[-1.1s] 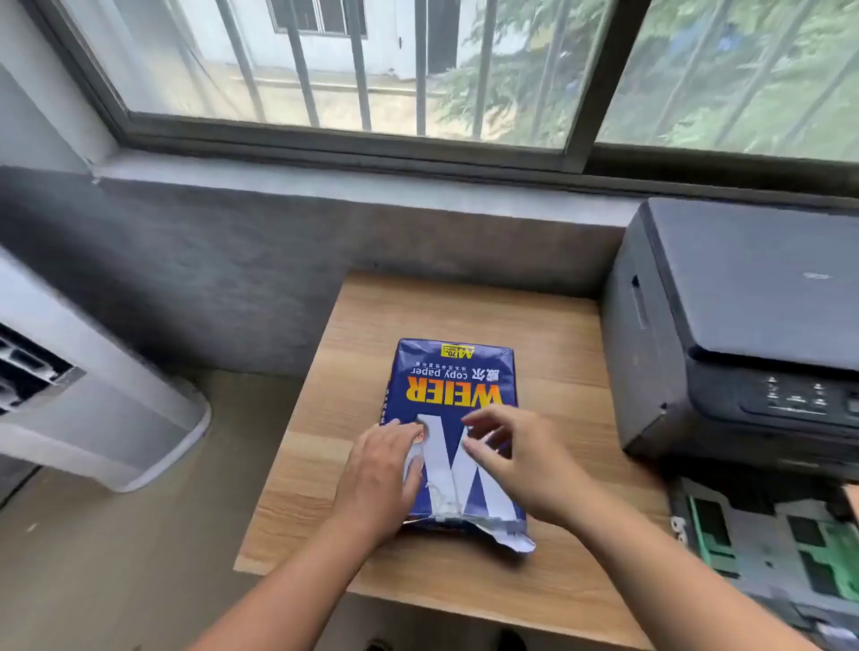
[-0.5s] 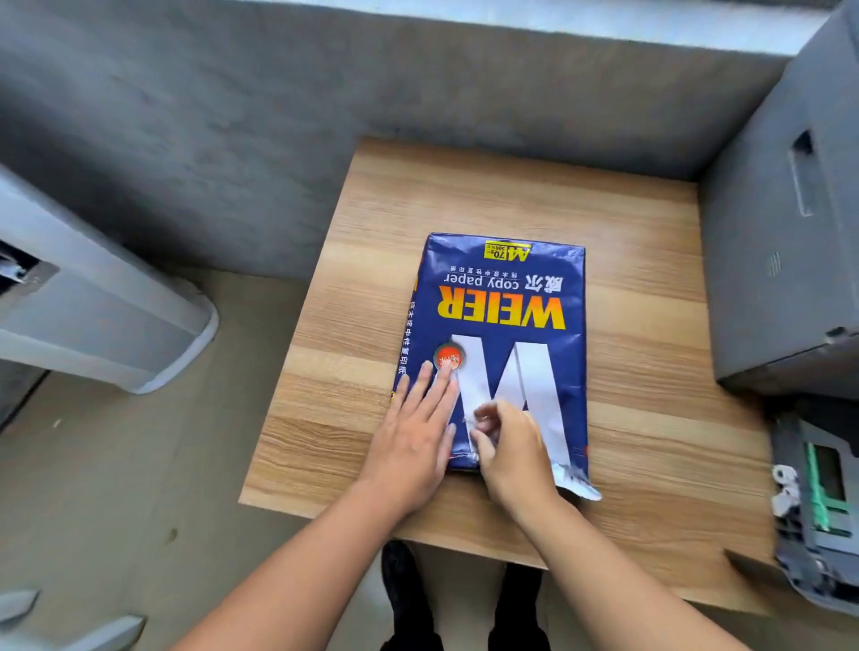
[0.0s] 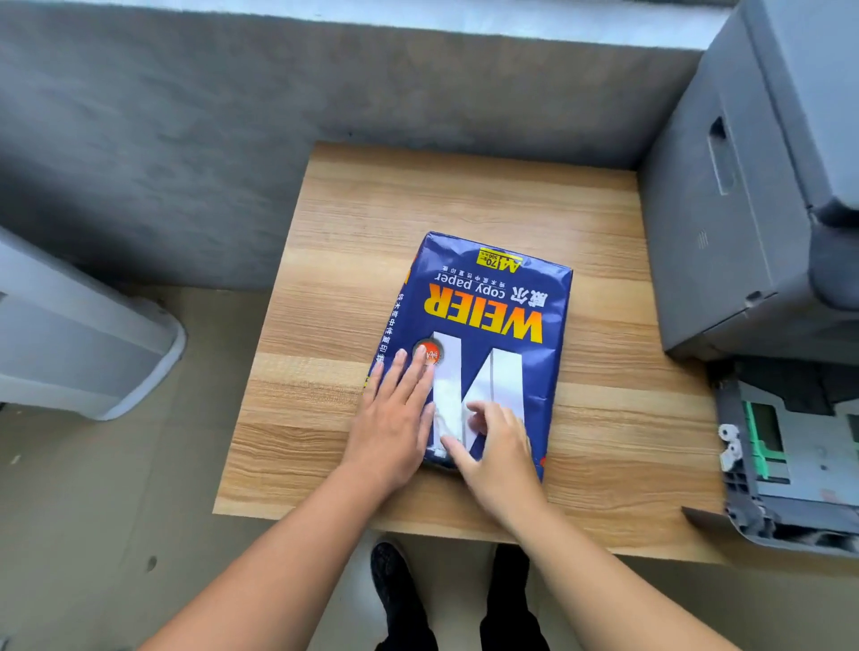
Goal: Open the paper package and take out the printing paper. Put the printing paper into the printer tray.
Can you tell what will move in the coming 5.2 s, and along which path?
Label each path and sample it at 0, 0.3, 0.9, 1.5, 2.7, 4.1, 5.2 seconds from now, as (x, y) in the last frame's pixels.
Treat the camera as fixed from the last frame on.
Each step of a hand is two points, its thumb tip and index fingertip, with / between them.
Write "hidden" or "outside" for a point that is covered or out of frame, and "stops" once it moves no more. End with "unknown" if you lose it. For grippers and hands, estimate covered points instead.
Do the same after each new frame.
blue WEIER copy paper package: (474, 352) (460, 330) (458, 331) (456, 336) (441, 321) (423, 312) (423, 321)
white printing paper sheets: hidden hidden hidden hidden hidden (450, 497) outside
left hand: (431, 405)/(426, 363) (437, 379)/(440, 341) (433, 382)/(435, 341) (414, 375)/(408, 332) (397, 368)/(385, 330) (386, 362)/(370, 321) outside/(815, 436)
right hand: (444, 440)/(464, 417) (459, 405)/(456, 395) (446, 415)/(449, 413) (512, 469)/(510, 440) (478, 406)/(526, 394) (501, 457)/(494, 446) outside

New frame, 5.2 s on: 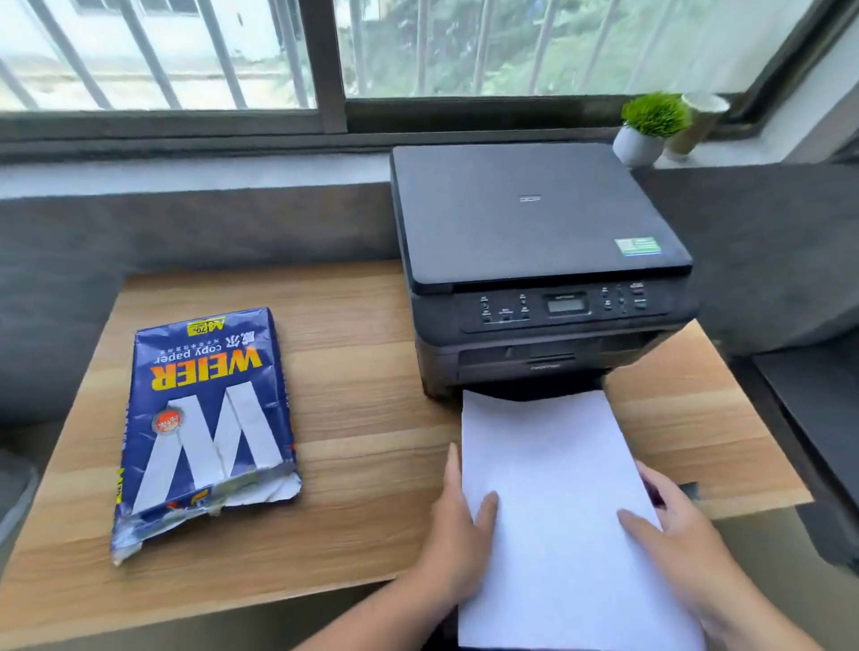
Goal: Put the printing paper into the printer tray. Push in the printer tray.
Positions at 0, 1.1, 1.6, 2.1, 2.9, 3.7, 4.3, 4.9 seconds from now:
white printing paper sheets: (564, 523) (598, 471) (557, 443) (542, 429) (547, 425) stops
left hand: (491, 494)/(460, 437) (528, 459)/(523, 433) (505, 459)/(490, 436) (496, 454)/(488, 433) (506, 456)/(485, 431) (489, 462)/(490, 440) (490, 467)/(495, 454) (545, 560)/(528, 538)
right hand: (618, 519)/(617, 466) (640, 453)/(631, 426) (600, 416)/(605, 406) (581, 398)/(591, 398) (608, 438)/(619, 441) (614, 436)/(615, 443) (614, 436)/(618, 442) (633, 547)/(618, 521)

